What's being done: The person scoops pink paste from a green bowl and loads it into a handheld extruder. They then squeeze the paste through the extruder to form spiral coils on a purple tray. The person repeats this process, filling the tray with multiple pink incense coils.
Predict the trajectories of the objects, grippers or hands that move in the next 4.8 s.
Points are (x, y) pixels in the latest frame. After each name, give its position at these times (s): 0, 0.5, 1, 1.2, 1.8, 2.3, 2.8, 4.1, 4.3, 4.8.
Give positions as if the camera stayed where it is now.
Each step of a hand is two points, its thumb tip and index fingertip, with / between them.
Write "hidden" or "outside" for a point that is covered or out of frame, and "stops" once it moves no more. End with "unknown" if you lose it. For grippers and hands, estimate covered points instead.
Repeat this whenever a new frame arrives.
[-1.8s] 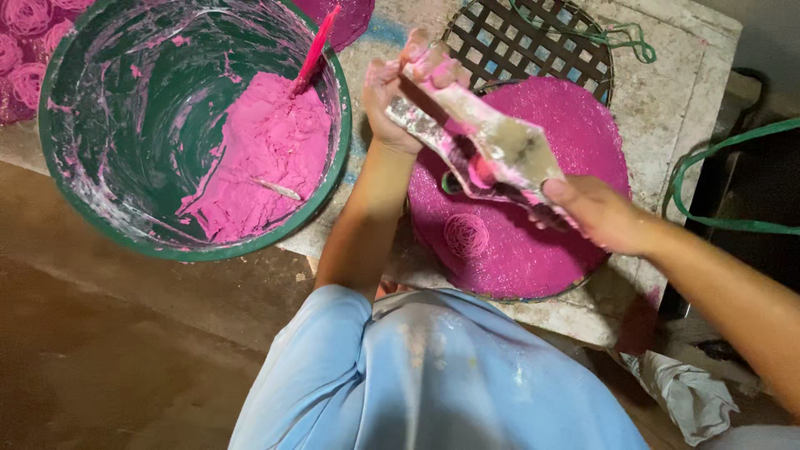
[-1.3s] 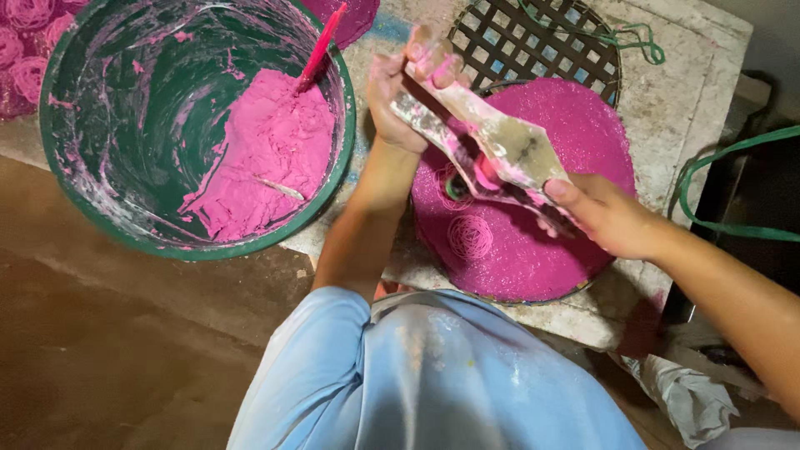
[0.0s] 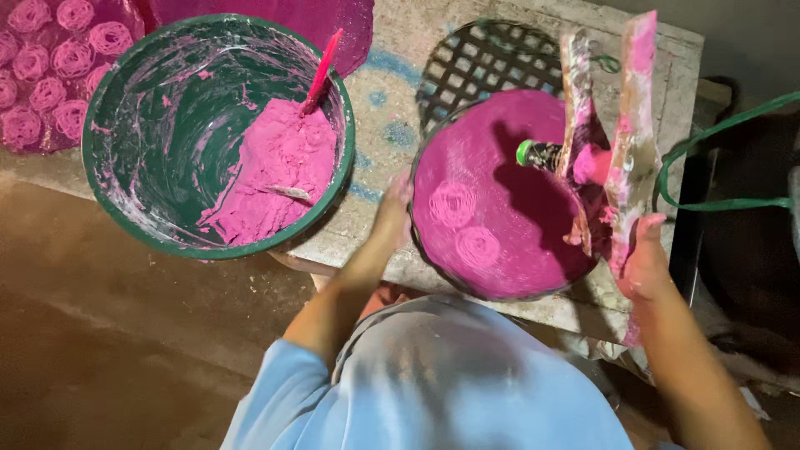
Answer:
wooden hand-press extruder: (602, 162) (541, 175) (587, 188) (587, 189) (591, 193) (534, 188) (485, 167) (505, 146) (512, 147) (491, 124)
left hand: (412, 183)/(420, 162) (408, 190)/(404, 176) (399, 224)/(396, 224) (406, 259)/(409, 258) (393, 221)/(380, 195) (416, 204)/(400, 169) (401, 91)/(414, 106) (442, 169)/(445, 163) (427, 148)/(438, 138) (404, 39)/(421, 66)
right hand: (668, 217)/(602, 197) (636, 219)/(576, 201) (645, 236)/(582, 216) (648, 239)/(591, 215) (647, 244)/(573, 235) (594, 229)/(543, 243) (540, 205)/(529, 221) (557, 174)/(535, 181) (570, 180)/(538, 190) (536, 148)/(533, 175)

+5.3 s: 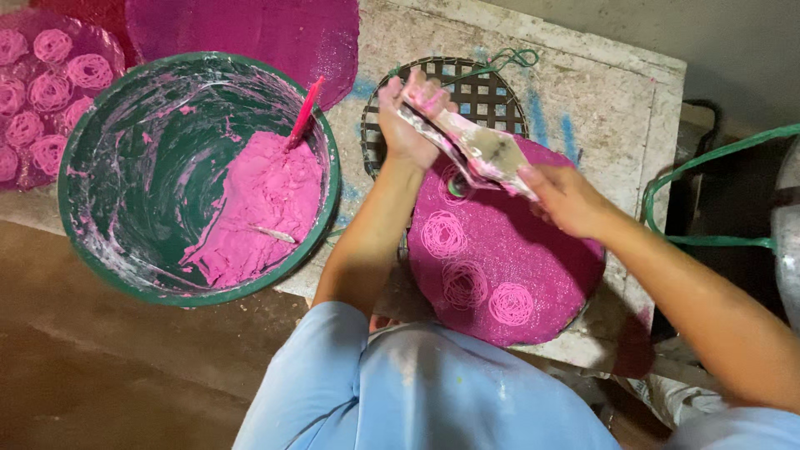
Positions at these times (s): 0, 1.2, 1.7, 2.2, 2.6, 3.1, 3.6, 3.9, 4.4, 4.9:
wooden hand-press extruder: (481, 151) (408, 168) (333, 333) (252, 220) (182, 175) (202, 192) (191, 185) (135, 183) (239, 186) (243, 194)
flat wooden spatula: (274, 234) (274, 234) (274, 234) (291, 216) (300, 206) (310, 152) (316, 169) (282, 205) (237, 182) (203, 220)
left hand: (397, 77)/(412, 92) (413, 197)/(409, 141) (305, 332)/(322, 291) (196, 277)/(226, 247) (216, 205)/(206, 193) (228, 203)/(208, 190) (223, 195)/(194, 179) (165, 190)/(120, 170) (249, 199)/(232, 160) (254, 215)/(227, 170)
right hand: (525, 170)/(527, 197) (491, 222)/(488, 185) (385, 310)/(371, 302) (325, 131)/(305, 121) (317, 208)/(313, 180) (336, 144)/(325, 139) (348, 170)/(348, 162) (318, 191)/(312, 182) (289, 182)/(282, 162) (264, 209)/(258, 201)

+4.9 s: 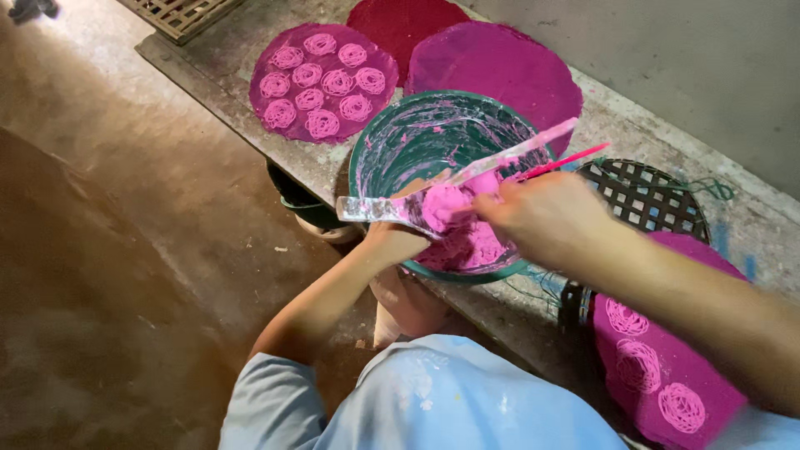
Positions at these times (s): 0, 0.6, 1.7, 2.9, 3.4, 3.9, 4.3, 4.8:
wooden hand-press extruder: (445, 202) (443, 196) (430, 194) (360, 128) (600, 284) (631, 383) (758, 434) (765, 416)
round woven tray with purple mat: (675, 340) (675, 340) (675, 340) (675, 340) (675, 340) (675, 340) (639, 334) (609, 334)
flat wooden spatula: (468, 206) (461, 207) (442, 210) (450, 220) (459, 226) (472, 233) stops
left hand: (444, 223)/(444, 180) (444, 212)/(457, 184) (442, 206)/(426, 146) (380, 148)/(364, 129) (529, 313)/(548, 288) (615, 406)/(628, 380) (638, 268)/(652, 245) (529, 296)/(530, 284)
right hand: (499, 219)/(493, 211) (505, 223)/(490, 209) (484, 219)/(470, 209) (483, 245)/(477, 235) (739, 279)/(717, 194) (698, 448)/(770, 376) outside/(707, 436) outside/(724, 426)

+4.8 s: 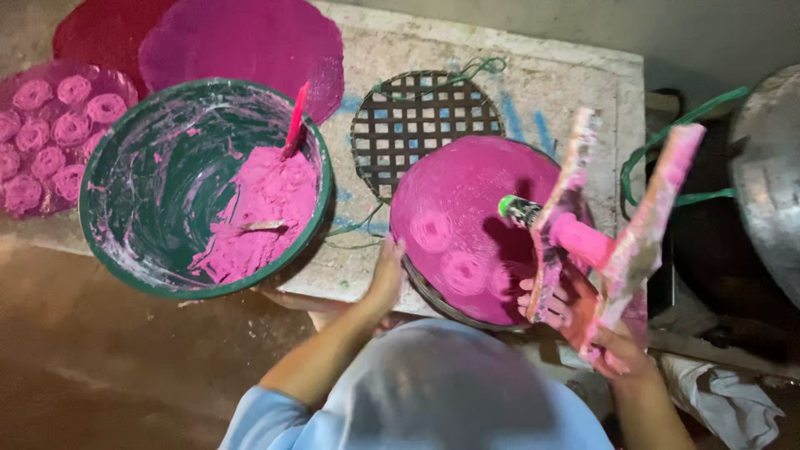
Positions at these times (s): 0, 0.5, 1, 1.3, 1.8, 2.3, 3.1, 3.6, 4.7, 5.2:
wooden hand-press extruder: (588, 243) (475, 266) (513, 229) (485, 225) (488, 220) (486, 210) (548, 259) (543, 225) (562, 211) (564, 204)
round woven tray with purple mat: (481, 231) (498, 233) stops
left hand: (403, 236)/(403, 223) (358, 178)/(420, 148) (414, 162)/(435, 134) (394, 156)/(409, 138) (395, 146)/(409, 133) (416, 167)/(440, 183) (473, 179)/(506, 157) (470, 153)/(483, 147) (469, 243)/(470, 200) (496, 121)/(505, 121)
right hand: (594, 335)/(571, 265) (557, 304)/(501, 311) (606, 257)/(592, 290) (557, 247)/(537, 258) (549, 242)/(536, 282) (544, 229)/(522, 243) (609, 291)/(568, 311) (594, 257)/(576, 291) (622, 244)/(580, 251) (616, 231)/(590, 260)

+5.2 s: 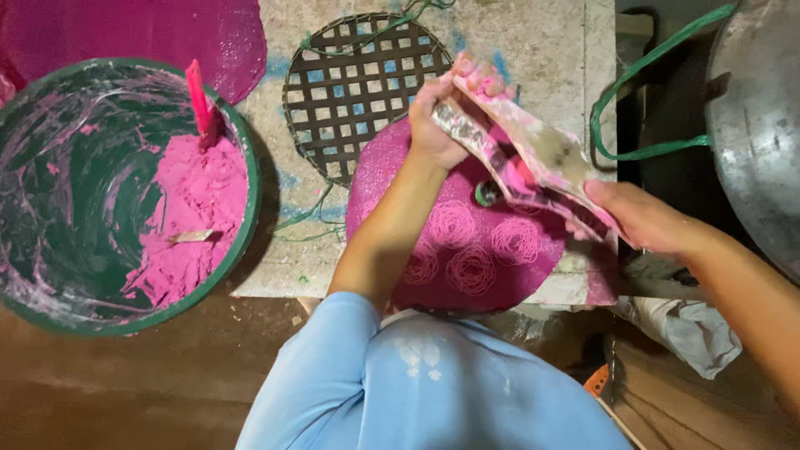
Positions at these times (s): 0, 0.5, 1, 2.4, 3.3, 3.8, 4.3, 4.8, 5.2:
wooden hand-press extruder: (531, 162) (521, 134) (531, 128) (465, 137) (462, 117) (481, 135) (476, 108) (490, 93) (498, 85)
left hand: (448, 77)/(458, 76) (442, 53)/(449, 60) (445, 50)/(487, 46) (351, 72)/(378, 83) (402, 98)/(431, 113) (377, 54)/(423, 49) (380, 37)/(402, 56) (391, 22)/(416, 37) (439, 59)/(467, 78)
right hand: (588, 183)/(563, 214) (572, 161)/(566, 192) (586, 152)/(578, 183) (513, 147)/(518, 171) (514, 126)/(513, 144) (539, 135)/(522, 171) (521, 120)/(530, 147) (536, 103)/(544, 127) (547, 101)/(544, 129)

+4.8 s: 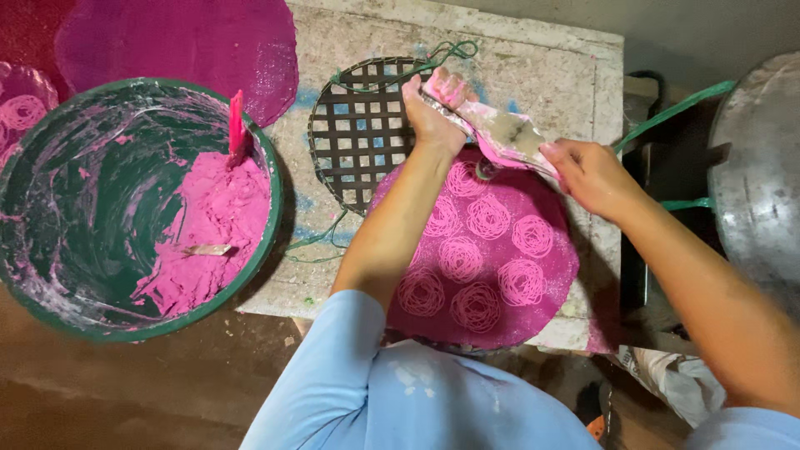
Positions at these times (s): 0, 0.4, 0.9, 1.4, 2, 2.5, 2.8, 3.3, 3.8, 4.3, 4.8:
wooden hand-press extruder: (502, 138) (510, 131) (560, 128) (563, 158) (473, 134) (478, 142) (398, 161) (322, 443) (319, 358) (189, 249) (84, 256)
flat wooden spatula: (209, 250) (209, 250) (209, 250) (209, 250) (209, 250) (209, 250) (209, 250) (209, 250) (209, 250) (209, 250) (256, 204)
left hand: (416, 66)/(437, 81) (456, 102)/(481, 121) (389, 161)/(382, 123) (142, 362)/(183, 287) (106, 335)/(127, 285) (16, 327)/(95, 261) (147, 421)/(71, 301) (336, 401)/(362, 380) (250, 365)/(273, 342) (203, 306)/(221, 299) (140, 289)/(119, 266)
right hand: (545, 151)/(551, 173) (556, 150)/(551, 176) (595, 171)/(564, 187) (593, 203)/(551, 207) (505, 163)/(468, 171) (502, 184)/(469, 196) (411, 243)/(413, 222) outside/(376, 381) (481, 404)/(487, 365) (215, 177)/(178, 124) (276, 195)/(286, 185)

